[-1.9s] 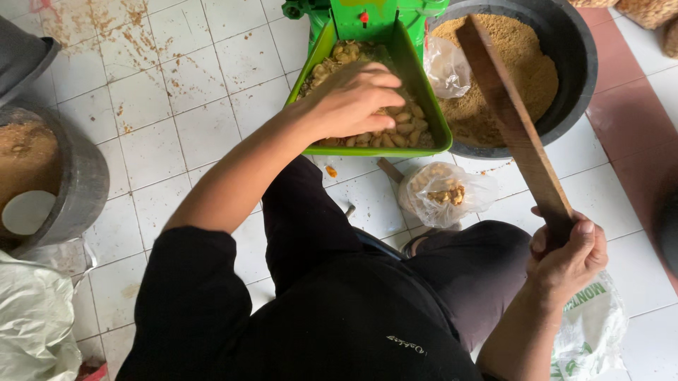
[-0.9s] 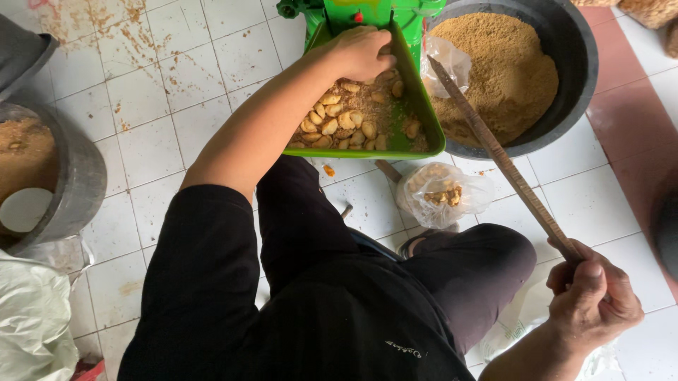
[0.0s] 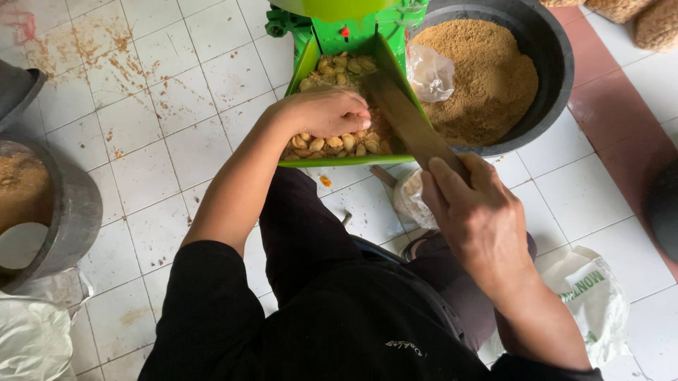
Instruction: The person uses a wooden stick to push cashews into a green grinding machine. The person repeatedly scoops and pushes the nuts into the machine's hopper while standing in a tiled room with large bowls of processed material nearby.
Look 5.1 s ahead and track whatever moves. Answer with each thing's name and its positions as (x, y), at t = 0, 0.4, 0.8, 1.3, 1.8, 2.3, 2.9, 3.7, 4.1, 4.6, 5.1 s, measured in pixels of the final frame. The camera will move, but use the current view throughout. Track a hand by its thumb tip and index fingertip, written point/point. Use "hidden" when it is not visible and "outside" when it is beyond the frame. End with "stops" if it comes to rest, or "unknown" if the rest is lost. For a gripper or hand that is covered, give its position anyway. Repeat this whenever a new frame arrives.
flat wooden stick: (414, 127) (410, 121) (400, 113) (383, 100) (382, 105) (384, 106) (388, 106) (407, 132) (396, 112) (392, 101) (399, 108)
left hand: (367, 122)/(365, 122) (329, 76)/(329, 82) (336, 78)/(357, 73) (339, 80)/(342, 76) (339, 81)/(350, 76) (342, 80)/(340, 82) (339, 78)/(339, 81) (337, 76)/(363, 72) (335, 79)/(361, 82) (336, 75)/(354, 70) (341, 73)/(352, 65)
right hand: (426, 177)/(437, 156) (420, 167)/(429, 153) (416, 161)/(426, 149) (401, 137)/(411, 128) (398, 141)/(407, 131) (404, 141)/(412, 134) (400, 144)/(408, 132) (430, 174)/(440, 160) (414, 144)/(420, 134) (413, 146)/(420, 135) (417, 161)/(425, 146)

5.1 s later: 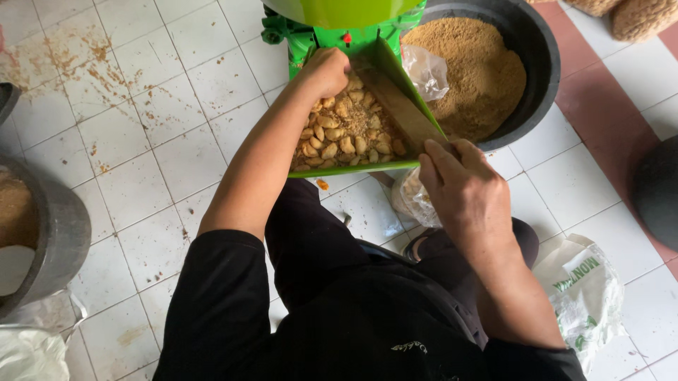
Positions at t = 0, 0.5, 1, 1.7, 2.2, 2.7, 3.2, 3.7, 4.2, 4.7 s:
flat wooden stick: (403, 110) (408, 117) (475, 162) (421, 117) (417, 109) (406, 109) (415, 110) (393, 93) (397, 110) (391, 103)
left hand: (336, 78)/(346, 70) (342, 79)/(349, 71) (347, 79)/(368, 81) (335, 72)/(349, 74) (334, 70)/(342, 60) (333, 70)/(349, 61) (330, 70)/(343, 60) (331, 73)/(343, 68) (330, 74)/(341, 69) (330, 74)/(338, 71)
right hand: (423, 161)/(430, 145) (431, 174)/(438, 157) (510, 211)/(519, 193) (427, 154)/(434, 137) (424, 150)/(430, 135) (414, 155)/(425, 150) (433, 151)/(439, 144) (405, 133)/(415, 127) (402, 138)/(411, 132) (404, 145)/(413, 131)

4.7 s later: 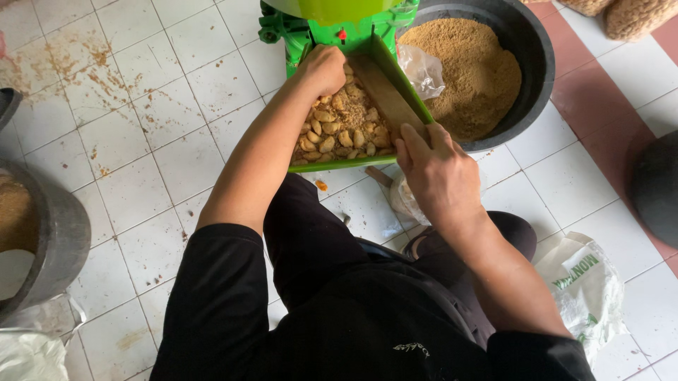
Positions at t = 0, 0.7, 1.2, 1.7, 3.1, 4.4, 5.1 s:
flat wooden stick: (388, 97) (404, 98) (426, 128) (410, 106) (389, 92) (433, 127) (399, 89)
left hand: (328, 72)/(337, 69) (325, 74)/(341, 70) (333, 78)/(352, 75) (330, 72)/(349, 67) (315, 77)/(322, 81) (325, 74)/(344, 68) (331, 69)/(336, 68)
right hand: (401, 139)/(409, 125) (423, 133)/(431, 124) (458, 175)/(465, 162) (418, 132)/(425, 121) (398, 131)/(403, 119) (452, 166)/(458, 150) (411, 134)/(417, 119)

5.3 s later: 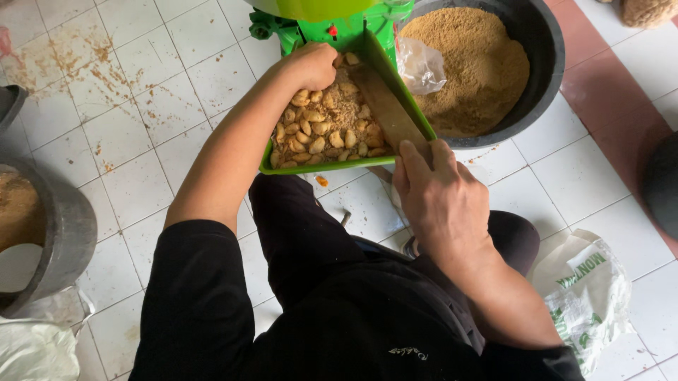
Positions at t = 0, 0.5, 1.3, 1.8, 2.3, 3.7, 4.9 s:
flat wooden stick: (390, 112) (383, 103) (379, 99) (423, 115) (530, 118) hidden (406, 76)
pile of cashews: (325, 125) (324, 122) (324, 123) (337, 115) stops
left hand: (324, 64)/(331, 63) (325, 62)/(334, 63) (324, 64)/(335, 60) (319, 59)/(334, 56) (315, 100)/(304, 59) (329, 170)/(313, 142) unknown
right hand: (397, 149)/(404, 130) (392, 138)/(398, 123) (399, 149)/(406, 132) (483, 187)/(484, 177) (603, 177)/(588, 185) (393, 58)/(389, 65) (428, 72)/(423, 80)

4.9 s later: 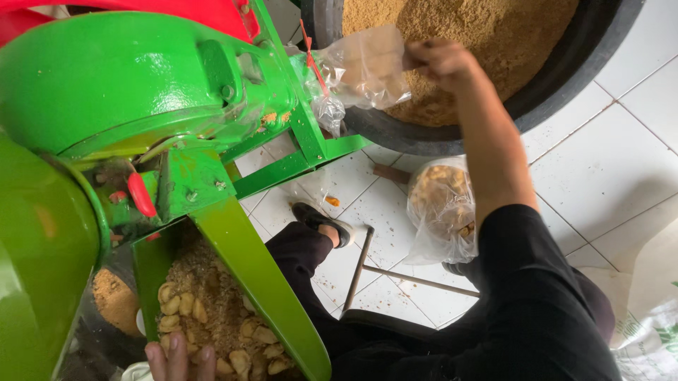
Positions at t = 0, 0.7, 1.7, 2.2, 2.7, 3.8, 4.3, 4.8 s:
flat wooden stick: (390, 61) hidden (525, 107) (415, 375) outside outside outside outside
pile of cashews: (217, 315) (217, 315) (217, 315) (217, 315) (222, 311) (300, 231) (293, 224) (296, 223)
right hand: (420, 42)/(420, 52) (383, 57)/(378, 61) (568, 136)/(566, 126) outside outside outside outside outside

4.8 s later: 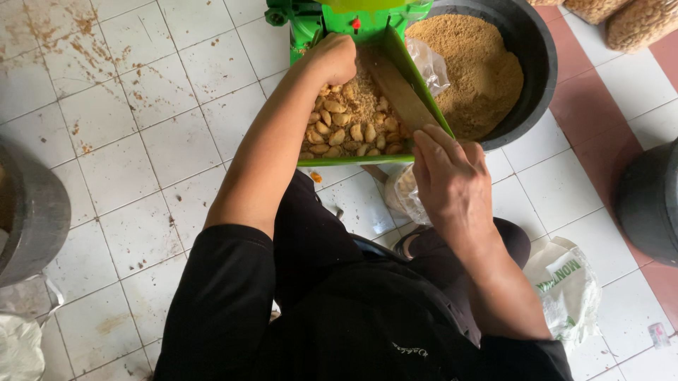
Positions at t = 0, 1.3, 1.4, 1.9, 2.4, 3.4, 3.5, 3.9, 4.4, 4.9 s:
flat wooden stick: (403, 96) (475, 161) (463, 151) (399, 100) (394, 101) (400, 95) (403, 97) (401, 105) (408, 92) (411, 109)
left hand: (338, 66)/(340, 66) (343, 69)/(348, 77) (344, 70)/(349, 79) (341, 64)/(347, 61) (341, 58)/(348, 59) (337, 62)/(338, 61) (337, 61)/(341, 59) (340, 58)/(340, 56) (337, 57)/(336, 60) (335, 57)/(331, 52)
right hand: (418, 146)/(420, 131) (529, 203)/(534, 192) (512, 191)/(518, 187) (427, 157)/(428, 146) (409, 148)/(412, 134) (422, 152)/(425, 137) (423, 151)/(425, 136) (416, 154)/(418, 138) (439, 166)/(442, 144) (448, 159)/(449, 142)

